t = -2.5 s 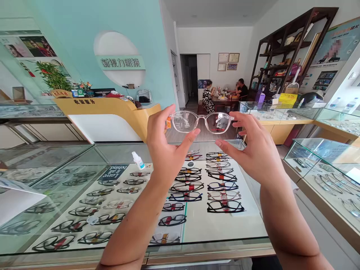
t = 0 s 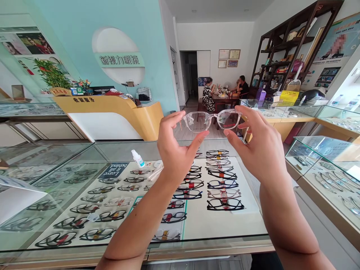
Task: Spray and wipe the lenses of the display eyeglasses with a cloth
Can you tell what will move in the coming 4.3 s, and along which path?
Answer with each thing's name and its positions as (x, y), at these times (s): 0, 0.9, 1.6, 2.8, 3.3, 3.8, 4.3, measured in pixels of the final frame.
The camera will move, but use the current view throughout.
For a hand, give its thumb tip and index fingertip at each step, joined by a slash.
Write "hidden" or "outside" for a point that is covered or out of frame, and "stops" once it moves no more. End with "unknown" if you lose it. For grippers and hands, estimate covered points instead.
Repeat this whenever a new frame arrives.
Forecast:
clear-framed eyeglasses: (213, 119) (209, 118) (204, 116) (207, 117) (200, 116) (208, 117) (206, 117)
left hand: (208, 133)/(184, 114) (205, 131)/(182, 111) (200, 132)/(171, 108) (202, 132)/(176, 108) (201, 128)/(174, 104) (204, 131)/(176, 112) (201, 131)/(172, 112)
right hand: (230, 131)/(231, 108) (232, 132)/(230, 108) (232, 128)/(229, 103) (235, 119)/(229, 111) (237, 122)/(227, 110) (235, 114)/(226, 124) (238, 112)/(229, 111)

